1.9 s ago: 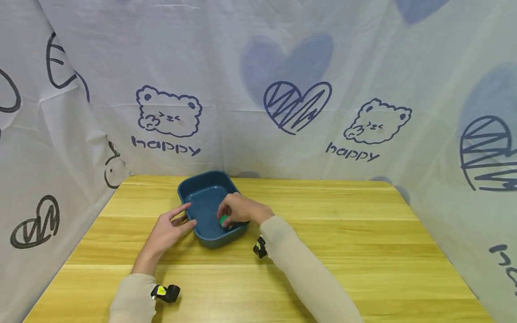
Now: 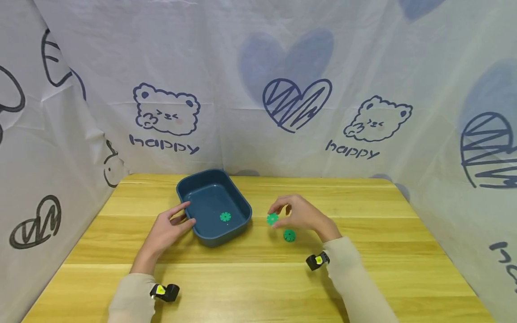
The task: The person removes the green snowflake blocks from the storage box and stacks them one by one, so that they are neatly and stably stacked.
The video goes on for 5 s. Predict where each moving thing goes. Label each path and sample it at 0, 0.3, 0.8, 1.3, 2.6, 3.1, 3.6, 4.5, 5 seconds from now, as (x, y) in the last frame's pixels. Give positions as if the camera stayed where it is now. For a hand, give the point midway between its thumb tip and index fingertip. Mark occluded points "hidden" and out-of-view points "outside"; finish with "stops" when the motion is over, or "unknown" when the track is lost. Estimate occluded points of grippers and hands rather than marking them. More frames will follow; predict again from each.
green snowflake block: (272, 219) (283, 222) (289, 228) (290, 232) stops
right hand: (267, 218) (277, 220) (283, 225) (284, 229) (284, 231) (277, 216) (236, 203) (222, 214) (219, 216)

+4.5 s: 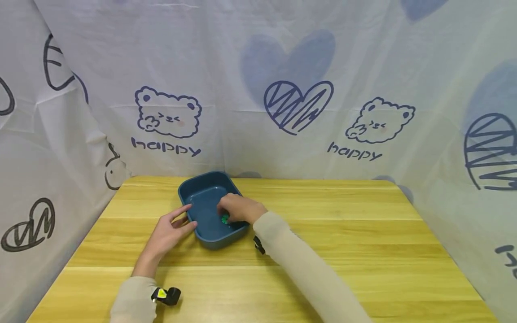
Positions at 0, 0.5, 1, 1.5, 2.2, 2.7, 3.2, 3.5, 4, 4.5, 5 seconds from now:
green snowflake block: (225, 219) (223, 221) (224, 220) (222, 218) (220, 215) (232, 213) (262, 218) (276, 222) (291, 230) (292, 234) (292, 235)
right hand: (223, 217) (220, 219) (220, 221) (218, 221) (217, 216) (229, 214) (257, 218) (270, 221) (284, 227) (286, 230) (285, 232)

